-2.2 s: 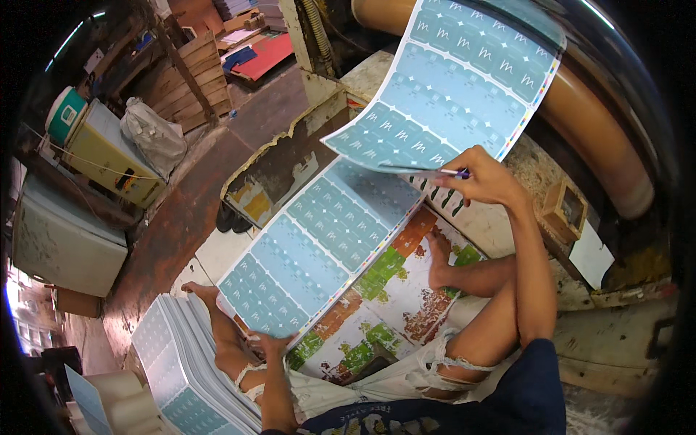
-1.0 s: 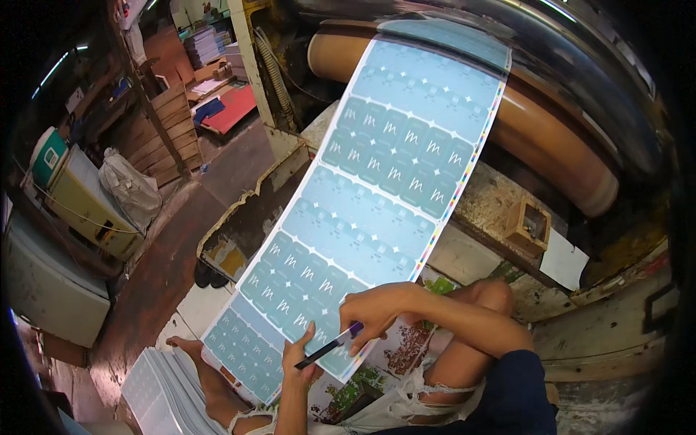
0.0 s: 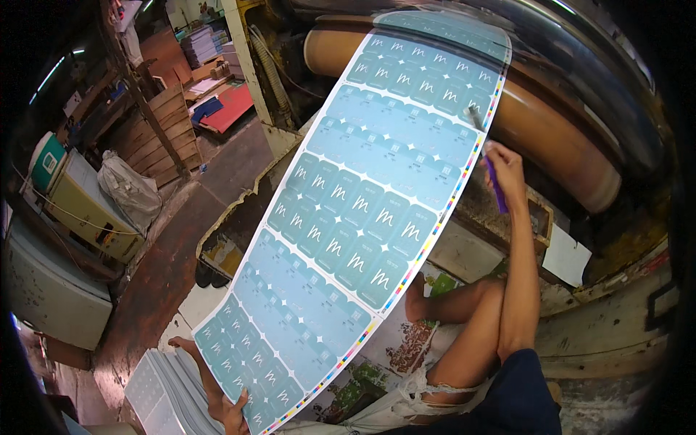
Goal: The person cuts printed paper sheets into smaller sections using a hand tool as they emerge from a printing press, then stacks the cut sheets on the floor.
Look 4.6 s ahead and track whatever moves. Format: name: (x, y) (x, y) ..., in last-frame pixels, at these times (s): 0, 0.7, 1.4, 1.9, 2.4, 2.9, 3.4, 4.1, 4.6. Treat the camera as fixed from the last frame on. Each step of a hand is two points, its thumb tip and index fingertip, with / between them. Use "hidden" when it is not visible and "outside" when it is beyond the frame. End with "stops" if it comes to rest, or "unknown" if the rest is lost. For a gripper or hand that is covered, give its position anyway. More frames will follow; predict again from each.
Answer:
purple-handled knife: (488, 160) (486, 131) (400, 161) (355, 241) (345, 285) (345, 289) (416, 158) (508, 146) (494, 162)
blue printed sheet: (321, 266) (334, 252) (238, 314) (270, 307) (243, 301) (243, 301) (243, 301) hidden hidden
blue printed sheet: (426, 74) (439, 78) (391, 96) (370, 160) (375, 164) (397, 134) (380, 169) (341, 256) (329, 278)
left hand: (246, 392)/(235, 381) (250, 403)/(241, 398) (226, 380)/(220, 377) (281, 377)/(240, 367) (304, 375)/(257, 359) (334, 274)/(339, 271) (310, 313)/(301, 303) (257, 381)/(254, 369) (240, 397)/(234, 385)
right hand: (490, 145)/(484, 145) (507, 147)/(482, 124) (436, 176)/(403, 162) (370, 254)/(373, 252) (372, 288)/(379, 280) (385, 296)/(386, 284) (428, 176)/(431, 178) (509, 129)/(505, 126) (492, 148)/(491, 148)

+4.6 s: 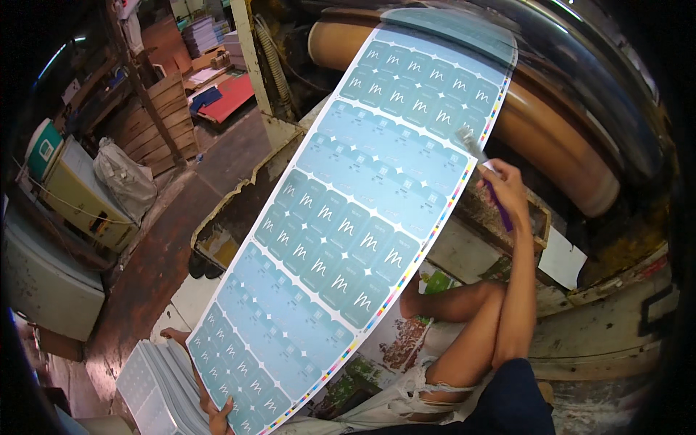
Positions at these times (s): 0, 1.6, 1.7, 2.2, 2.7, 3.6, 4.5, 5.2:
purple-handled knife: (486, 176) (365, 255) (352, 271) (300, 342) (231, 394) (387, 198) (441, 162) (431, 186)
blue printed sheet: (315, 277) (266, 307) (272, 304) (249, 331) (249, 331) hidden hidden hidden
blue printed sheet: (426, 85) (327, 242) (323, 257) (317, 267) (330, 250) (293, 248) (302, 276) (272, 318)
blue printed sheet: hidden hidden hidden hidden hidden (368, 93) (397, 82) (398, 123)
left hand: (231, 401)/(221, 388) (220, 375)/(207, 367) (242, 380)/(207, 372) (271, 369)/(247, 353) (281, 356)/(277, 345) (225, 368)/(219, 356) (236, 391)/(227, 379) (207, 395)/(201, 388)
right hand: (487, 164)/(485, 164) (373, 267)/(369, 258) (363, 282)/(360, 275) (314, 347)/(320, 339) outside/(245, 417) (386, 192)/(377, 187) (474, 174)/(449, 139) (446, 204)/(426, 188)

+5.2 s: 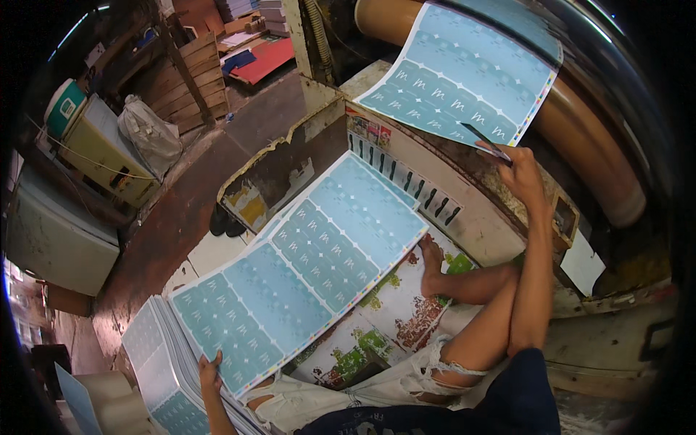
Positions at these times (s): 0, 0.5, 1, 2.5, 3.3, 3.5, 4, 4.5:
purple-handled knife: (487, 144) (462, 147) (430, 181) (546, 137) (539, 105) (521, 120) (527, 98) (494, 124)
blue printed sheet: (299, 277) (306, 256) (312, 245) (248, 289) hidden hidden hidden hidden
blue printed sheet: (462, 78) (458, 85) (458, 96) (402, 161) (378, 186) (375, 210) (366, 233) (317, 227)
blue printed sheet: hidden hidden hidden hidden (482, 32) (484, 58) (487, 46) (475, 58)
left hand: (219, 355)/(212, 347) (240, 323)/(223, 318) (290, 345)/(246, 319) (311, 302)/(301, 286) (279, 334)/(264, 314) (270, 358)/(255, 339) (263, 365)/(251, 352) (240, 326)/(229, 315)
right hand: (500, 163)/(483, 144) (480, 163)/(465, 149) (447, 192)/(435, 184) (550, 119)/(541, 121) (541, 105)/(544, 81) (536, 134)/(525, 107) (540, 110)/(527, 98) (508, 137)/(503, 131)

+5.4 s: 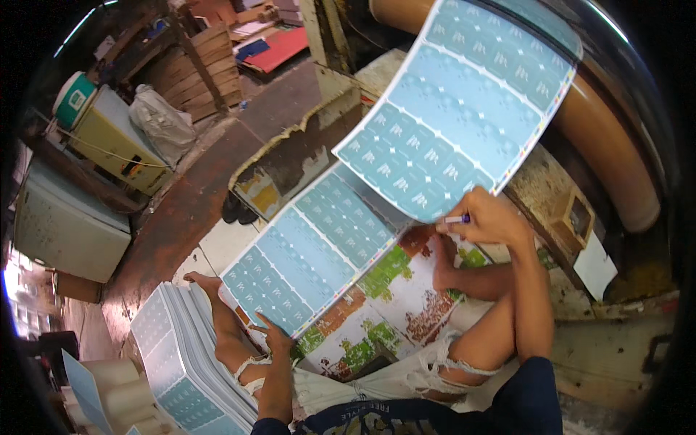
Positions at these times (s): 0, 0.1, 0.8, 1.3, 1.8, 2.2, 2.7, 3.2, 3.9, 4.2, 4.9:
purple-handled knife: (446, 221) (432, 239) (462, 199) (551, 71) (587, 68) (578, 80) (585, 111) (542, 109) (443, 217) (442, 203) (441, 223)
blue printed sheet: (315, 241) (299, 255) (299, 255) (299, 255) hidden hidden hidden hidden hidden hidden hidden
blue printed sheet: (457, 109) (451, 109) (489, 84) (494, 82) (504, 71) (484, 90) (392, 176) (368, 216) (294, 280) (308, 261) (293, 256)
blue printed sheet: hidden hidden hidden hidden outside outside outside (507, 32) (441, 143) (442, 129) (460, 100)
left hand: (294, 335)/(255, 313) (296, 337)/(252, 316) (406, 227)/(399, 219) (404, 229)/(386, 223) (404, 228)/(384, 224) (355, 274)/(341, 268) (241, 364)/(233, 350) (232, 381)/(225, 372) (246, 334)/(237, 326) (261, 325)/(245, 319) (287, 336)/(250, 320)
right hand: (451, 229)/(449, 223) (446, 246)/(440, 240) (481, 212)/(468, 207) (558, 76)/(550, 71) (587, 55)/(582, 56) (578, 68)/(574, 68) (577, 106)/(581, 84) (551, 125)/(535, 103) (454, 224)/(445, 211) (454, 214)/(448, 201) (447, 234)/(438, 222)

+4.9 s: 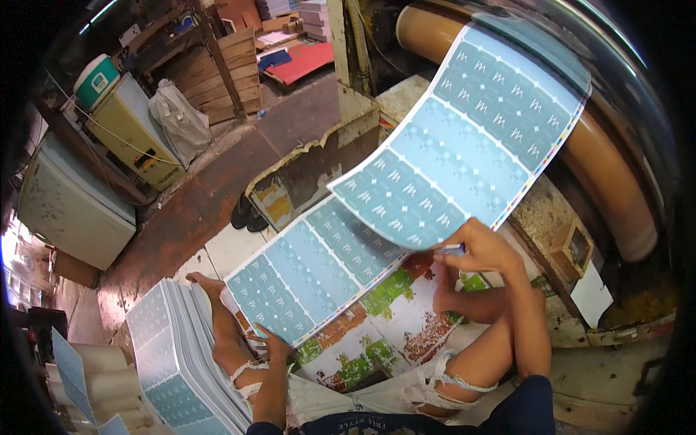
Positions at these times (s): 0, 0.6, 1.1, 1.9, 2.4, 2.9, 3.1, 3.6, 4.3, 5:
purple-handled knife: (440, 248) (417, 277) (555, 133) (591, 120) (578, 147) (575, 152) (577, 156) (573, 168) (584, 161) (567, 179)
blue printed sheet: (462, 147) (488, 134) (478, 142) (446, 175) (373, 241) (320, 272) (320, 263) (335, 253) (288, 288) (288, 288)
blue printed sheet: hidden hidden hidden (536, 52) (526, 72) (492, 106) (495, 119) (482, 158) (479, 151) (467, 161)
left hand: (290, 341)/(256, 322) (398, 265)/(394, 257) (376, 276)/(370, 265) (333, 310)/(320, 291) (237, 366)/(226, 345) (227, 351)/(220, 339) (243, 336)/(235, 322) (293, 335)/(254, 321) (391, 255)/(437, 240) (378, 264)/(372, 261)
right hand: (445, 258)/(438, 247) (437, 280)/(432, 271) (551, 127)/(545, 132) (579, 114)/(578, 111) (558, 130)/(559, 129) (572, 144)/(558, 134) (587, 154)/(563, 138) (589, 184)/(553, 154) (596, 193)/(551, 144) (580, 151)/(553, 165)

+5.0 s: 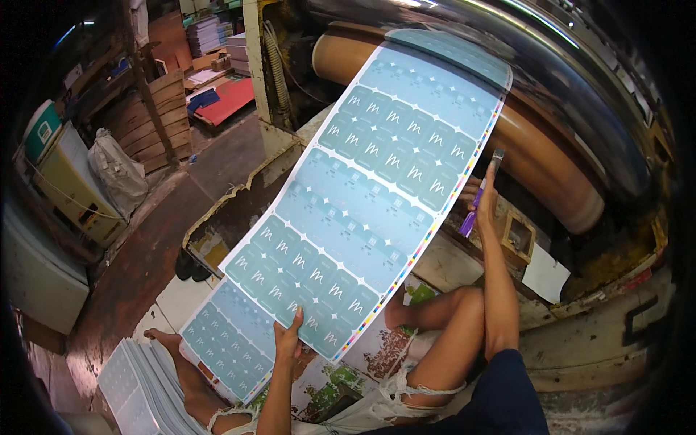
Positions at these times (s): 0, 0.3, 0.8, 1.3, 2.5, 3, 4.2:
purple-handled knife: (482, 192) (486, 197) (492, 182) (479, 174) (472, 193) (479, 197) (470, 199)
blue printed sheet: (375, 196) (358, 214) (334, 242) (315, 264) hidden (265, 307) (226, 336)
blue printed sheet: hidden hidden (431, 87) (431, 87) (408, 160) (367, 211) (349, 225)
left hand: (304, 310)/(300, 306) (300, 325)/(295, 319) (259, 355)/(254, 346) (232, 381)/(225, 367) unknown
right hand: (493, 164)/(467, 180) (504, 178)/(469, 184) (500, 165)/(487, 166) (481, 156)/(470, 161) (452, 180)/(451, 176) (487, 208)/(445, 188) (499, 197)/(448, 200)

